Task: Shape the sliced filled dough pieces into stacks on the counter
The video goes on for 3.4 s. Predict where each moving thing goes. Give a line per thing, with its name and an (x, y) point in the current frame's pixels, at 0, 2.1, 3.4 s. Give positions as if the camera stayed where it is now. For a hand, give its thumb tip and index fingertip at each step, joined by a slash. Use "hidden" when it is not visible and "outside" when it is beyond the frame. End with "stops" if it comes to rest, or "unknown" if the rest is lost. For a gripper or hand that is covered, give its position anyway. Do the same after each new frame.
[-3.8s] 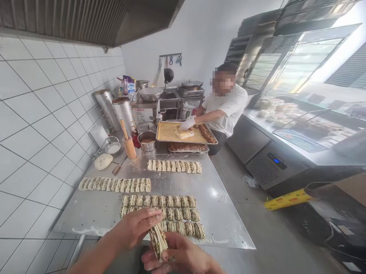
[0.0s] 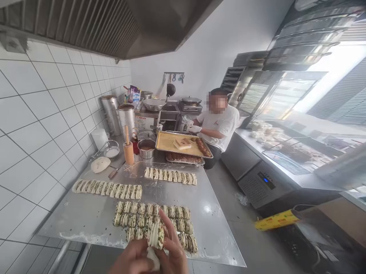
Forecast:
striped filled dough piece: (156, 234) (126, 218) hidden
striped filled dough piece: (138, 192) (140, 187) (131, 253)
left hand: (156, 259)/(161, 247) (144, 186)/(143, 184) (125, 240)/(134, 242)
right hand: (157, 246)/(151, 237) (162, 225)/(161, 227) (141, 269)/(129, 255)

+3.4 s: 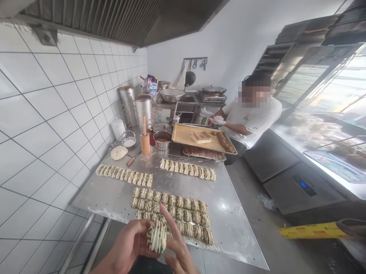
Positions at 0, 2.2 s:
striped filled dough piece: (149, 180) (163, 190)
left hand: (149, 223)/(158, 226) (165, 177)/(165, 179)
right hand: (166, 251)/(154, 237) (169, 199)/(167, 197)

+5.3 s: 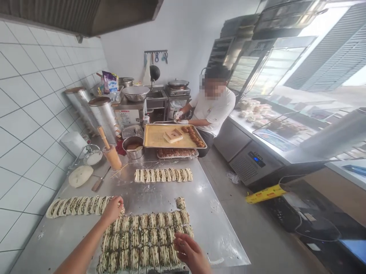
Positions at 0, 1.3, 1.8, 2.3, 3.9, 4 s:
striped filled dough piece: (120, 207) (162, 251) (167, 221) (174, 204) stops
striped filled dough piece: (106, 204) (106, 204) (106, 204) (106, 204) (155, 262) (156, 265)
left hand: (124, 204)/(125, 205) outside/(165, 260) (172, 225)/(168, 213) (181, 204)/(177, 201) (139, 266)/(157, 245) (148, 263)/(161, 246)
right hand: (173, 234)/(170, 233) (172, 265)/(161, 267) (191, 236)/(185, 234) (241, 252)/(232, 253) outside outside

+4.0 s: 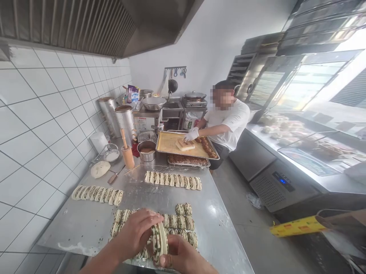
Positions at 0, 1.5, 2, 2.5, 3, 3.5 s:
striped filled dough piece: (158, 241) (173, 208) stops
striped filled dough piece: (118, 197) (118, 197) (121, 194) (120, 199) (152, 227) (160, 234)
left hand: (153, 230)/(164, 220) (178, 206)/(175, 204) (140, 185)/(137, 182) (123, 192)/(125, 193) (145, 222)/(156, 208) (166, 242)/(166, 244)
right hand: (160, 264)/(151, 256) (234, 260)/(228, 262) unknown

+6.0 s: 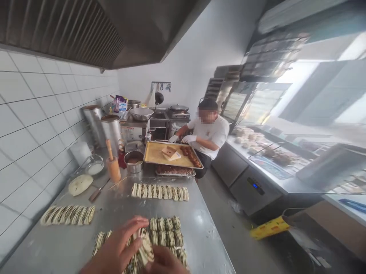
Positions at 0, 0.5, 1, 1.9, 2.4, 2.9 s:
striped filled dough piece: (144, 245) (146, 258) (152, 258) (144, 223) stops
striped filled dough piece: (89, 215) (89, 215) (89, 215) (89, 215) (88, 209) (107, 215)
left hand: (142, 237)/(148, 224) (144, 246)/(154, 234) (147, 261)/(152, 255) (147, 220)/(145, 217) (107, 201)/(103, 198) (109, 211)/(108, 208)
right hand: (147, 268)/(140, 256) outside (164, 266)/(150, 256) (198, 258)/(193, 262) unknown

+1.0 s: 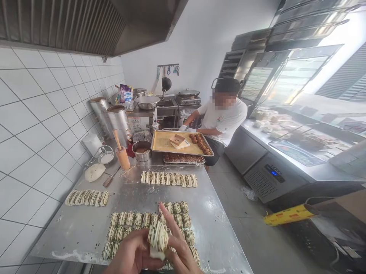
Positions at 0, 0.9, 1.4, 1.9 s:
striped filled dough piece: (158, 237) (154, 206) stops
striped filled dough piece: (104, 198) (104, 198) (104, 192) (119, 197)
left hand: (152, 239)/(157, 234) (157, 204)/(154, 201) (118, 186)/(116, 184) (120, 195)/(119, 192)
right hand: (167, 245)/(155, 235) (204, 239)/(200, 242) unknown

